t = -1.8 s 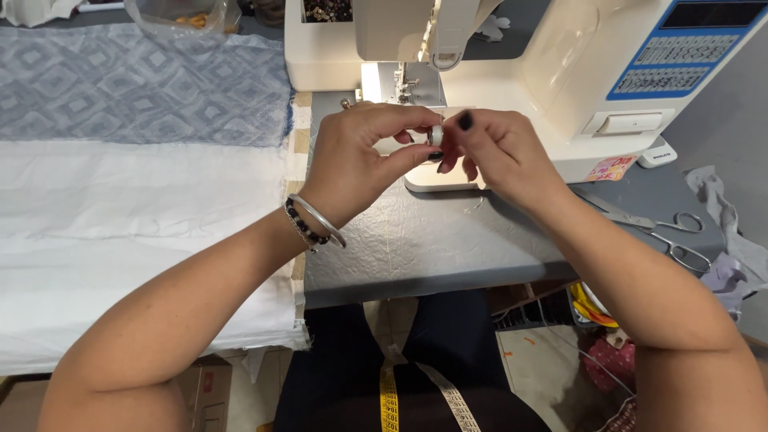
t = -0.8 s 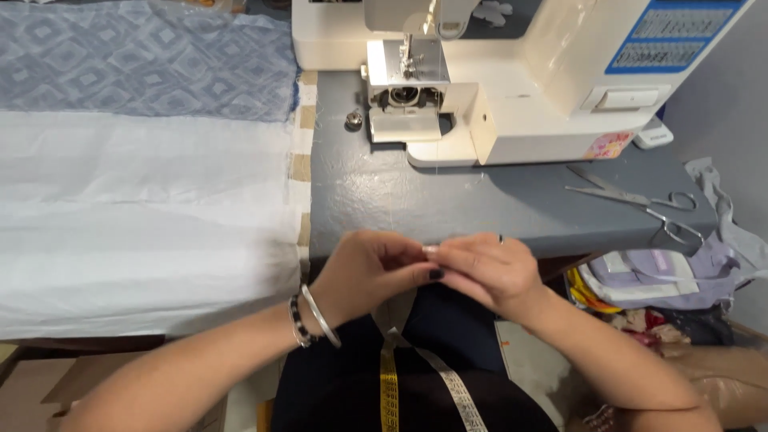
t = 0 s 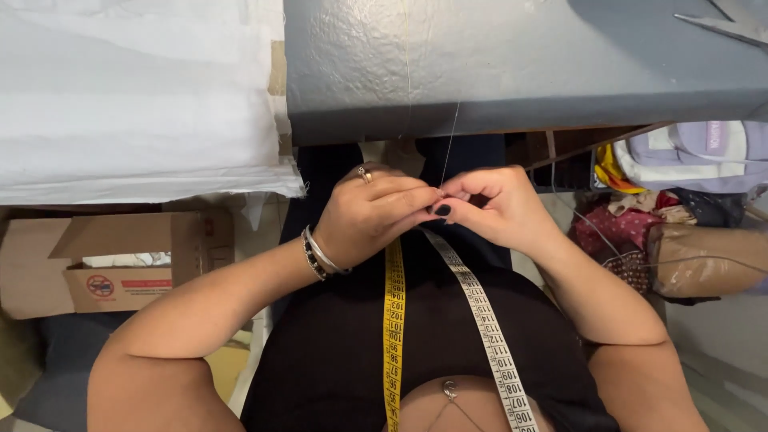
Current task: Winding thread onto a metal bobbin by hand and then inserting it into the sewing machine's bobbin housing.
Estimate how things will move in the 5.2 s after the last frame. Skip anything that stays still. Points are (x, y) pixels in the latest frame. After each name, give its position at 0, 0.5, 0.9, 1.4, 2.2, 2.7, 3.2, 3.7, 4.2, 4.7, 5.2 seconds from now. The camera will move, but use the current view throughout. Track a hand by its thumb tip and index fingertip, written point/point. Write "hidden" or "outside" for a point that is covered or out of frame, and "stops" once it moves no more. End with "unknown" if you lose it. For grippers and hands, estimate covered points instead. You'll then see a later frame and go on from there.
metal bobbin with white thread: (437, 202) (434, 186) (442, 180) (450, 154) (469, 112) (490, 87) (514, 31) outside outside outside outside
left hand: (437, 211)/(440, 195) (433, 196)/(430, 173) (444, 185)/(448, 163) (446, 159)/(444, 135) (462, 127)/(456, 86) (487, 101)/(505, 63) (520, 33)/(511, 7) (528, 9)/outside outside outside outside
right hand: (433, 207)/(436, 206) (431, 192)/(433, 176) (444, 180)/(444, 174) (449, 163)/(452, 140) (463, 127)/(470, 92) (497, 89)/(477, 96) (502, 48)/(511, 10) outside outside outside outside

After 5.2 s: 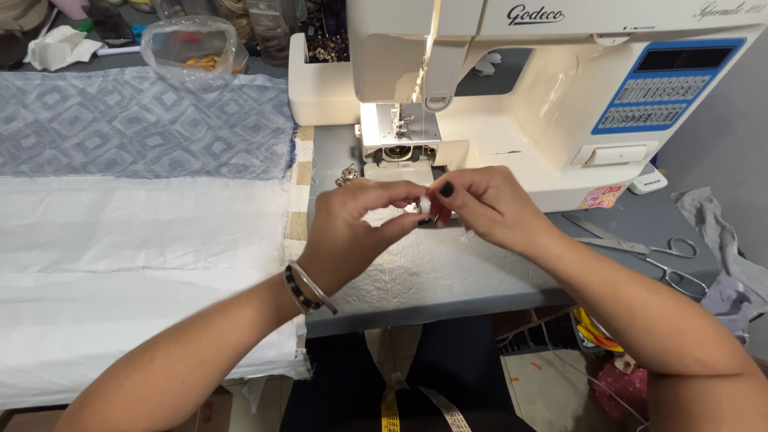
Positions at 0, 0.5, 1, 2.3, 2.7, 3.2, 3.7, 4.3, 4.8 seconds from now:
metal bobbin with white thread: (424, 205) (412, 224) (423, 202) (435, 204) (443, 230) (439, 228) (438, 203) (434, 215) (450, 356)
left hand: (425, 220)/(426, 189) (411, 244)/(399, 206) (417, 212)/(431, 184) (428, 222)/(436, 203) (439, 239)/(435, 218) (437, 238)/(441, 215) (443, 219)/(432, 199) (443, 225)/(441, 200) (450, 357)/(448, 353)
right hand: (435, 181)/(426, 209) (414, 235)/(416, 211) (439, 190)/(431, 195) (430, 213)/(430, 206) (438, 240)/(442, 217) (455, 217)/(444, 229) (438, 214)/(442, 190) (439, 199)/(429, 210) (446, 364)/(443, 357)

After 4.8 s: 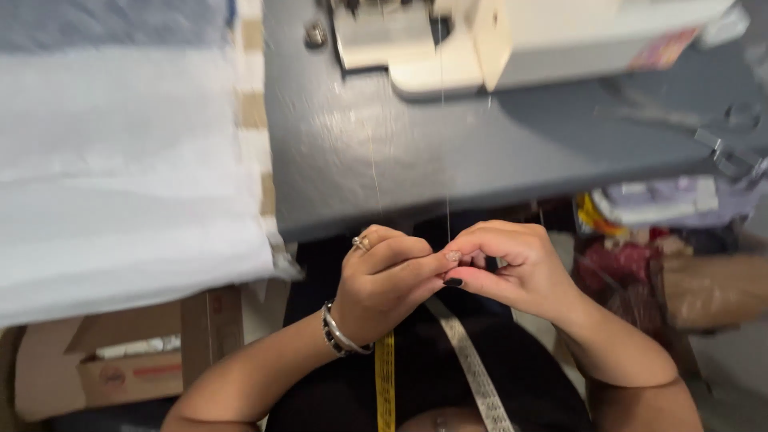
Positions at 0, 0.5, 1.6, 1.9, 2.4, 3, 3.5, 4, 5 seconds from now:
metal bobbin with white thread: (452, 263) (473, 373) outside (435, 424) (449, 414) (446, 346) (423, 318) (429, 232) (419, 148)
left hand: (453, 264)/(450, 261) (465, 376)/(474, 368) outside (433, 431)/(431, 421) (441, 418)/(444, 409) (439, 350)/(443, 335) (414, 328)/(412, 304) (415, 244)/(418, 225) (411, 153)/(427, 150)
right hand: (447, 271)/(444, 262) (466, 377)/(467, 348) (459, 357)/(462, 360) (442, 391)/(436, 374) (465, 366)/(452, 357) (475, 334)/(464, 317) (448, 342)/(441, 326) (436, 241)/(433, 230) (410, 38)/(406, 43)

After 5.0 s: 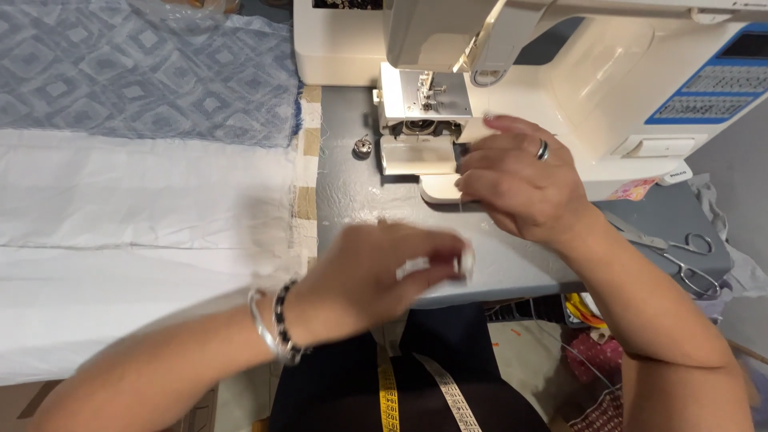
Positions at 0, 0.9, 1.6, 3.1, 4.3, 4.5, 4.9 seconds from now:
metal bobbin with white thread: (464, 263) (405, 382) (438, 304) (440, 270) outside (379, 421) (399, 378)
left hand: (459, 267)/(470, 265) (401, 389)/(405, 367) (429, 314)/(430, 294) (437, 279)/(434, 271) outside/(336, 421) outside/(374, 411) (400, 381)/(386, 370)
right hand: (466, 187)/(460, 187) (405, 375)/(434, 385) (449, 349)/(444, 332) (447, 249)/(450, 246) outside/(388, 424) outside/(400, 410) (426, 350)/(418, 324)

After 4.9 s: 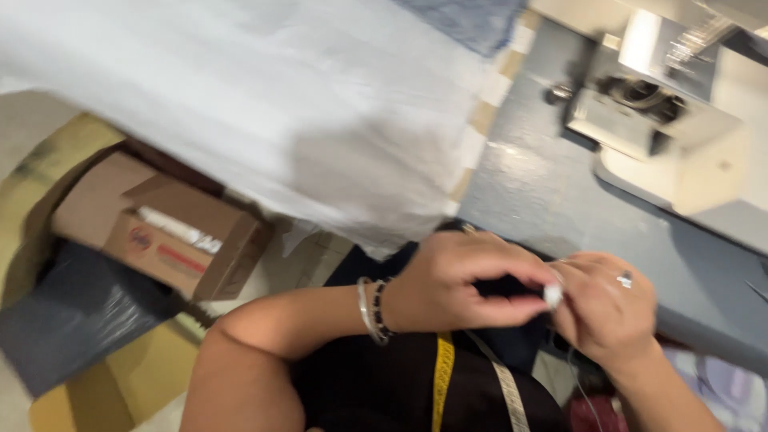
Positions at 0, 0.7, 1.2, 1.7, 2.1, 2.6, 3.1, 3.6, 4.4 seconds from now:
metal bobbin with white thread: (552, 295) (602, 254) (611, 250) (626, 220) (645, 214) (662, 233) (671, 175) (642, 177) (576, 374)
left hand: (545, 300)/(548, 281) (588, 266)/(600, 242) (597, 262)/(613, 237) (613, 234)/(622, 211) (636, 220)/(639, 197) (646, 244)/(662, 218) (661, 181)/(684, 154) (639, 183)/(645, 176) (566, 378)/(583, 366)
right hand: (552, 296)/(548, 272) (606, 227)/(599, 230) (637, 246)/(624, 241) (641, 264)/(626, 251) (625, 240)/(629, 233) (676, 200)/(653, 196) (650, 194)/(664, 193) (712, 167)/(669, 175) (631, 219)/(644, 212)

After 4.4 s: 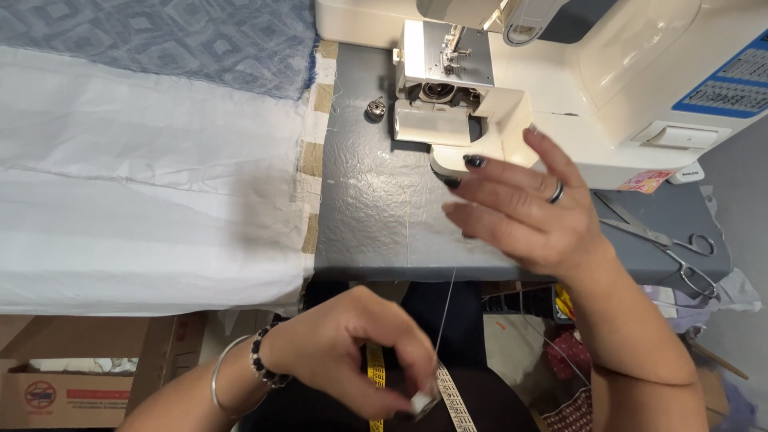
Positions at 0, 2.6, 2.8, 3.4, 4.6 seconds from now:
metal bobbin with white thread: (424, 403) hidden hidden hidden (330, 75)
metal bobbin case: (374, 109) (374, 109) (374, 109) (374, 109) (364, 81)

